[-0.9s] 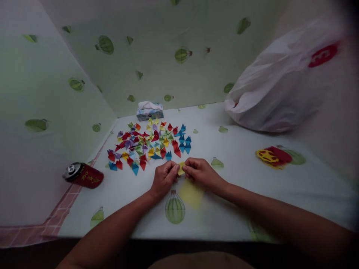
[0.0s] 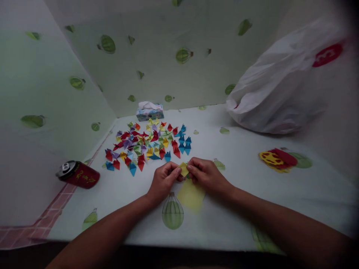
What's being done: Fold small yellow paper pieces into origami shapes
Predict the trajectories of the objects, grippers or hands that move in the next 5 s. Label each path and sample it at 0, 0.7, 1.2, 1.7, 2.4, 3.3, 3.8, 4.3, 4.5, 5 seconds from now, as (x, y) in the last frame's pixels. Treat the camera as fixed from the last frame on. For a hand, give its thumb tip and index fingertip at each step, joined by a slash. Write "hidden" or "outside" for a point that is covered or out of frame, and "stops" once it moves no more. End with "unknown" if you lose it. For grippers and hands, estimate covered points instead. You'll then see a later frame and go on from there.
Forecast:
small folded yellow origami paper: (184, 170) (182, 169) (183, 171) (182, 169) (183, 172) (185, 176) stops
left hand: (183, 168)/(180, 173) (182, 170)/(178, 165) (183, 171)/(180, 170) (180, 168)/(178, 169) (182, 170)/(180, 171) (186, 174)/(182, 175) (187, 175)/(183, 174) (186, 175)/(183, 175) (186, 175)/(183, 174) (185, 172)/(183, 174)
right hand: (187, 167)/(191, 174) (187, 169)/(187, 164) (186, 169)/(188, 170) (184, 175)/(183, 169) (185, 171)/(185, 171) (186, 173)/(189, 175) (187, 174)/(186, 174) (186, 174)/(187, 176) (186, 175)/(188, 176) (185, 175)/(187, 173)

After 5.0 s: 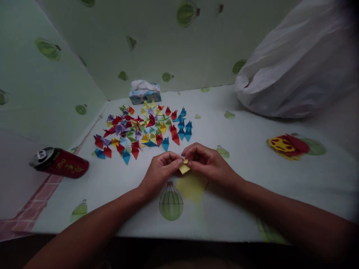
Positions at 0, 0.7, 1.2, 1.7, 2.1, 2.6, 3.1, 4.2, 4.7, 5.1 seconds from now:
right hand: (185, 163)/(188, 161) (186, 160)/(189, 165) (187, 161)/(191, 165) (188, 160)/(191, 165) (187, 160)/(189, 164) (187, 161)/(187, 164) (187, 162)/(188, 164) (187, 161)/(189, 165) (187, 161)/(188, 165) (188, 156)/(186, 161)

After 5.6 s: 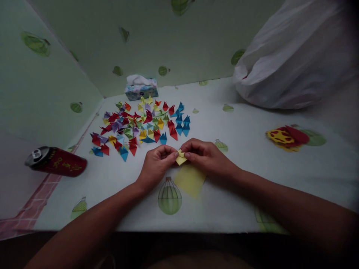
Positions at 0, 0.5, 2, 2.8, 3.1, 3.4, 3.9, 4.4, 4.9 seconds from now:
small folded yellow origami paper: (181, 158) (181, 161) (183, 164) stops
left hand: (181, 153)/(177, 156) (184, 154)/(181, 158) (185, 156)/(180, 162) stops
right hand: (184, 154)/(183, 156) (183, 157)/(183, 158) (184, 156)/(185, 161) (184, 158)/(185, 162) (184, 159)/(185, 160) (184, 158)/(189, 162) stops

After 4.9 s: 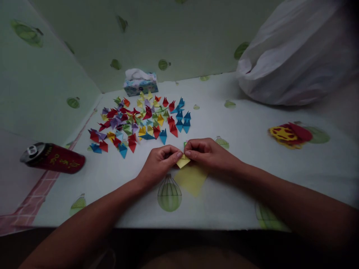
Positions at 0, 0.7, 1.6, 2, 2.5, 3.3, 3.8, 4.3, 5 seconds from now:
small folded yellow origami paper: (183, 161) (182, 161) (185, 162) (183, 160) (184, 161) (186, 151) (185, 152) (182, 155) (180, 151)
left hand: (184, 154)/(183, 158) (184, 153)/(183, 158) (187, 155)/(183, 159) (186, 154)/(181, 158) (186, 155)/(183, 159) (184, 156)/(183, 151) (185, 156)/(183, 156) (187, 157)/(180, 152) (186, 153)/(178, 151)
right hand: (184, 154)/(189, 159) (184, 155)/(189, 160) (185, 154)/(189, 159) (184, 155)/(187, 158) (183, 155)/(188, 160) (186, 146)/(190, 150) (186, 149)/(189, 153) (185, 152)/(188, 156) (184, 154)/(187, 153)

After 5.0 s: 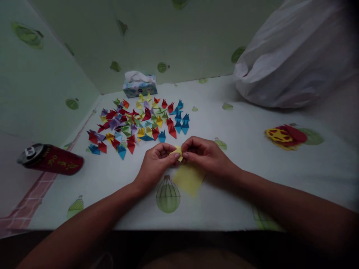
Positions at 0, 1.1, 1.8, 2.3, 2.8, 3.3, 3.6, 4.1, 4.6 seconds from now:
left hand: (184, 154)/(176, 152) (180, 153)/(176, 155) (180, 153)/(175, 156) (182, 154)/(176, 157) (184, 154)/(176, 157) (183, 155)/(175, 145) (182, 155)/(173, 149) (179, 152)/(173, 148) (173, 148)/(171, 144)

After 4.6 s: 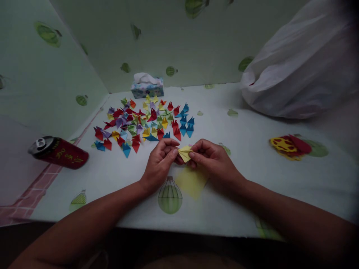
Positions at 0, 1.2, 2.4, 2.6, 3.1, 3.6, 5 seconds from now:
left hand: (179, 149)/(177, 145) (184, 151)/(181, 153) (187, 157)/(184, 156) (188, 158)/(185, 156) (185, 152)/(186, 154) (187, 156)/(185, 156) (185, 151)/(182, 151)
right hand: (187, 154)/(194, 156) (187, 155)/(192, 158) (188, 152)/(191, 159) (188, 153)/(191, 159) (189, 153)/(191, 159) (188, 153)/(191, 159) (187, 154)/(187, 152)

